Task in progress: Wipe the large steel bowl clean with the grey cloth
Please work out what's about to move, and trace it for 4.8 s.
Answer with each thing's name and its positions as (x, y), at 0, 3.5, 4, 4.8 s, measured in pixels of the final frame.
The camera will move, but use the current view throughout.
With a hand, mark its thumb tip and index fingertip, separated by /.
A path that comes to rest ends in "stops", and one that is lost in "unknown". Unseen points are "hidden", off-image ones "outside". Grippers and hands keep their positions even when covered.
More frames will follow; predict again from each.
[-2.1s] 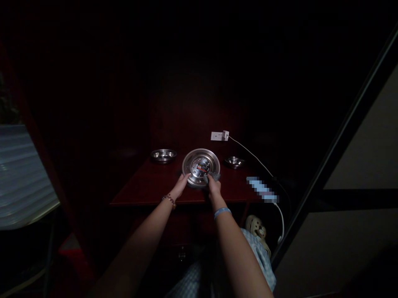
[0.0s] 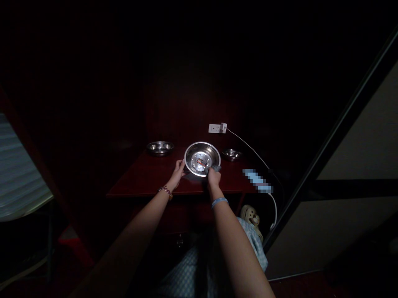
grey cloth: (215, 170) (195, 169) (189, 170) (194, 159)
right hand: (207, 168)/(207, 167) (195, 169)/(197, 161) (192, 172)/(190, 168) (191, 169)/(192, 158)

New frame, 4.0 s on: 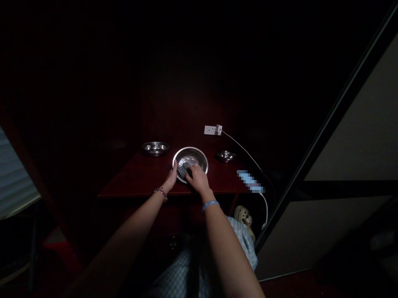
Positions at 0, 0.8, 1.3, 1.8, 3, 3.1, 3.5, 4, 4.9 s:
large steel bowl: (192, 165) (194, 166) (192, 164) (191, 163) (193, 165) (193, 165) (192, 164) (190, 164) (185, 161)
grey cloth: (184, 171) (189, 160) (196, 163) (187, 166) (191, 157) (191, 159) (191, 161) (185, 168) (186, 168)
right hand: (187, 172)/(185, 168) (186, 170)/(187, 159) (194, 170)/(196, 162) (186, 169)/(188, 171) (187, 169)/(190, 158) (187, 167)/(194, 158) (191, 168)/(197, 158) (189, 172)/(192, 160) (192, 167)/(190, 163)

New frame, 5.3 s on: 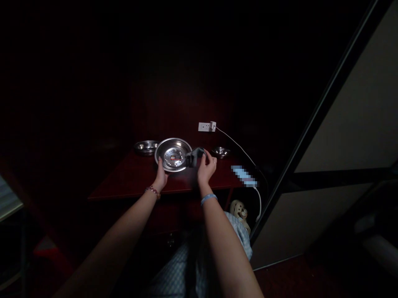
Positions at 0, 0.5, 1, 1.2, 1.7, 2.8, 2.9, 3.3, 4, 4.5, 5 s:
grey cloth: (195, 157) (192, 170) (194, 170) (189, 172) (190, 173) (195, 173) (194, 173) (193, 174) (194, 173) (189, 174) (189, 174)
right hand: (204, 154)/(203, 150) (198, 165)/(194, 162) (197, 174)/(197, 172) (197, 166)/(198, 167) (197, 167)/(200, 156) (190, 178)/(191, 174) unknown

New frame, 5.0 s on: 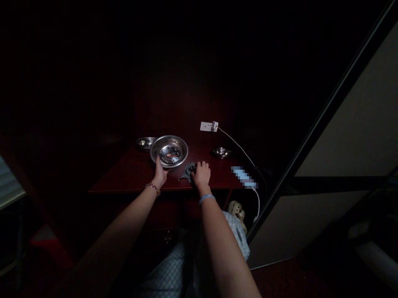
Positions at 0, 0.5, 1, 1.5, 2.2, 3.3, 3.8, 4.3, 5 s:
large steel bowl: (169, 151) (170, 151) (169, 151) (169, 152) (173, 153) (173, 153) (179, 153) stops
left hand: (158, 156)/(165, 153) (159, 156)/(165, 154) (158, 156)/(165, 154) (159, 155)/(165, 154) (162, 155)/(167, 154) (165, 157)/(170, 154) (170, 155)/(177, 155) (168, 155)/(177, 155) (165, 155)/(175, 154)
right hand: (194, 172)/(196, 165) (196, 168)/(196, 162) (192, 168)/(194, 167) (195, 171)/(199, 168) (193, 165)/(192, 166) (198, 167)/(198, 166) (189, 172)/(189, 172) (207, 163)/(205, 162) (179, 173)/(180, 172)

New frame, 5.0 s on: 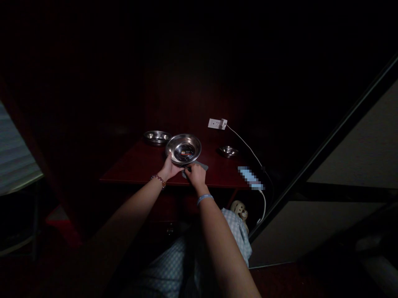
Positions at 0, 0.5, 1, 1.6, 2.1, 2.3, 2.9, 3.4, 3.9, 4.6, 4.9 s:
large steel bowl: (183, 150) (183, 151) (184, 151) (184, 151) (182, 150) (180, 148) (180, 149) (180, 149) (180, 150) (176, 148) (175, 148)
grey cloth: (195, 170) (190, 171) (190, 171) (190, 172) (187, 172) (188, 167) (191, 167) stops
left hand: (172, 150)/(182, 150) (172, 150)/(182, 150) (172, 149)/(182, 150) (171, 150)/(181, 150) (169, 151)/(178, 149) (167, 151)/(176, 148) (168, 152)/(178, 150) (169, 151)/(179, 150) (168, 151)/(177, 149) (164, 152)/(173, 148) (162, 153)/(173, 148)
right hand: (185, 168)/(186, 167) (196, 165)/(196, 163) (199, 163)/(198, 162) (198, 161)/(199, 160) (188, 169)/(193, 169) (189, 169)/(193, 168) (189, 165)/(188, 167) (188, 168)/(186, 169) (188, 167)/(188, 167) (182, 168)/(181, 168) (180, 169)/(181, 168)

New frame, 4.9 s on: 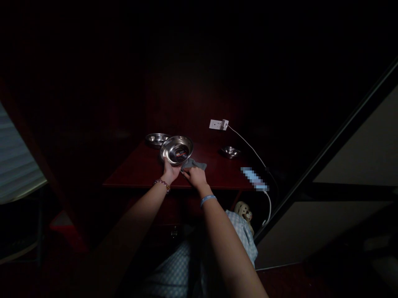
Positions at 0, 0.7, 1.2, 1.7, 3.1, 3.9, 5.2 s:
large steel bowl: (177, 151) (177, 149) (183, 150) (182, 150) (183, 152) stops
left hand: (165, 156)/(175, 150) (166, 154)/(174, 149) (173, 153)/(181, 152) (171, 154)/(182, 154) (174, 154)/(183, 153) stops
right hand: (183, 172)/(183, 171) (195, 162)/(193, 165) (195, 164)/(196, 166) (188, 173)/(190, 173) (199, 175)/(203, 166) (199, 172)/(204, 164) (198, 168)/(197, 170)

